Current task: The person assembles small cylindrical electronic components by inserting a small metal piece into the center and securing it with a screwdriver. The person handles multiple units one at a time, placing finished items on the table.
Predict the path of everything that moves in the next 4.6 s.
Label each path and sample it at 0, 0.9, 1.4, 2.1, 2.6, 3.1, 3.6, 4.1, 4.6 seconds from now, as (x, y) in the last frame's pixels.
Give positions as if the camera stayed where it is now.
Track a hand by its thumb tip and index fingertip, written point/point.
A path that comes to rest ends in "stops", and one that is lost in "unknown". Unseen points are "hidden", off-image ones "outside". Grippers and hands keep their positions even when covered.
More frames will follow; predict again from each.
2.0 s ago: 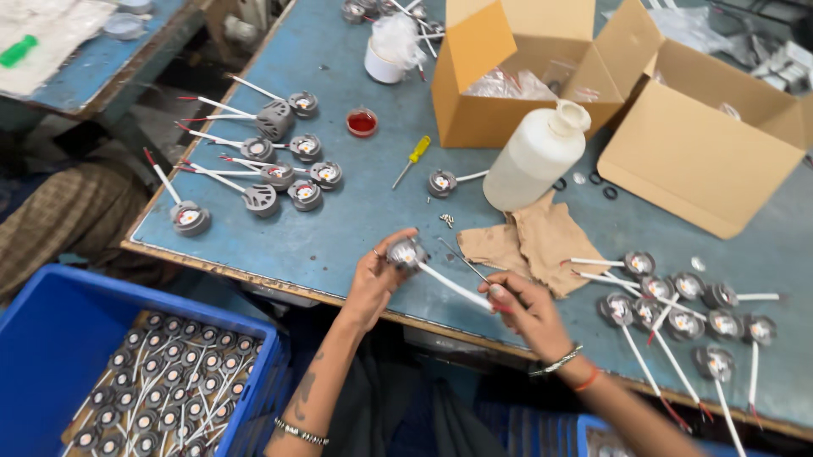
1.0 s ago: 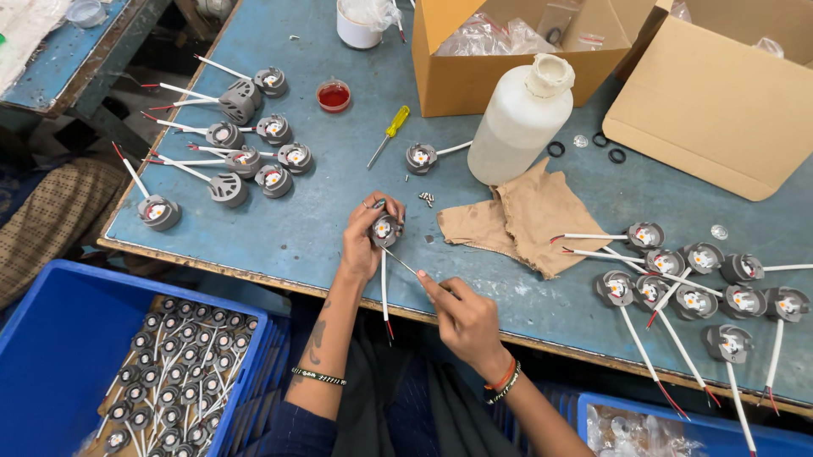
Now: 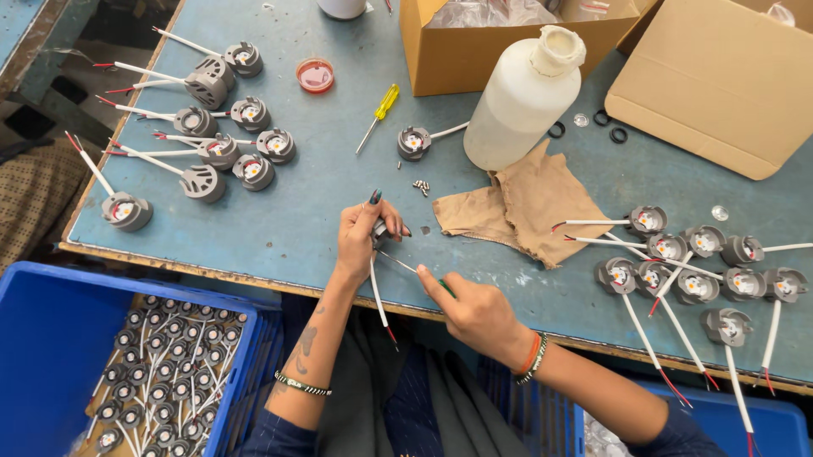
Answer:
grey cylindrical LED housing with white cable: (379, 230) (372, 235) (367, 238) (361, 240) stops
green-handled screwdriver: (420, 274) (419, 272) (427, 273) (422, 267) (420, 259) stops
left hand: (376, 197)/(393, 230) (358, 205)/(379, 235) (350, 207)/(374, 235) (341, 210)/(367, 236) stops
right hand: (443, 297)/(419, 269) (454, 290)/(423, 267) (435, 289)/(431, 280) (428, 266)/(422, 275) (450, 265)/(423, 248) (429, 278)/(434, 267) (452, 275)/(422, 256) (428, 270)/(436, 251) (431, 268)/(428, 259)

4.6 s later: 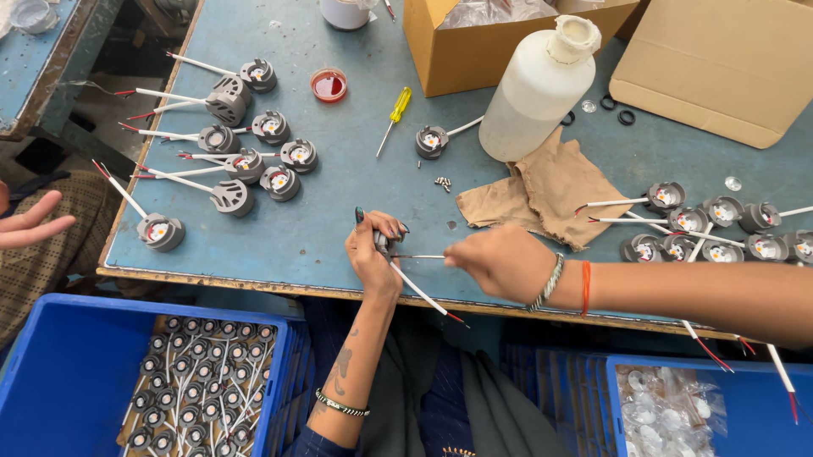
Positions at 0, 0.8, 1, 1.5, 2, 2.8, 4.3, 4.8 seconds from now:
green-handled screwdriver: (445, 256) (443, 257) (444, 254) (444, 246) (443, 251) (440, 252) (452, 241) (447, 255)
left hand: (359, 214)/(386, 237) (358, 217)/(383, 236) (356, 217)/(380, 236) (355, 217)/(379, 233) (357, 218)/(381, 237) (352, 214)/(378, 232) (355, 218)/(375, 225) (370, 230)/(372, 214)
right hand: (456, 263)/(451, 254) (473, 272)/(448, 251) (451, 255)/(447, 262) (465, 257)/(456, 238) (447, 254)/(440, 248) (462, 272)/(445, 247) (466, 254)/(464, 234) (478, 269)/(447, 257)

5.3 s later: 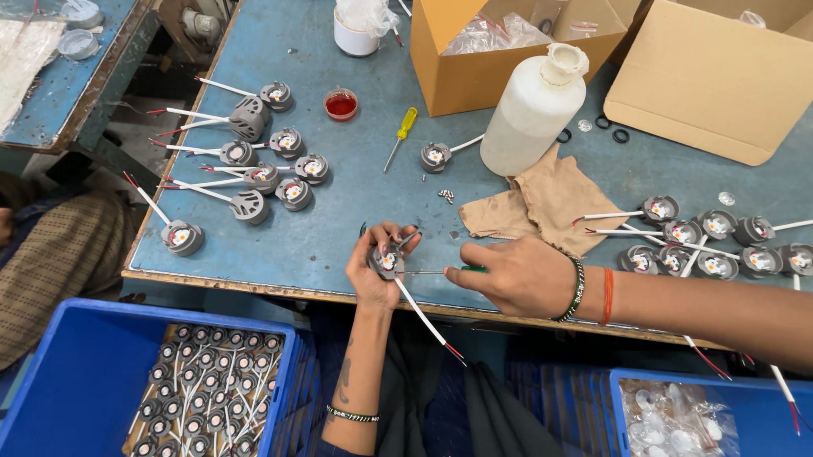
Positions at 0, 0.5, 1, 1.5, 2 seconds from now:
right hand: (483, 286)/(449, 271) (483, 289)/(449, 270) (471, 300)/(445, 277) (471, 282)/(468, 265) (486, 286)/(447, 266)

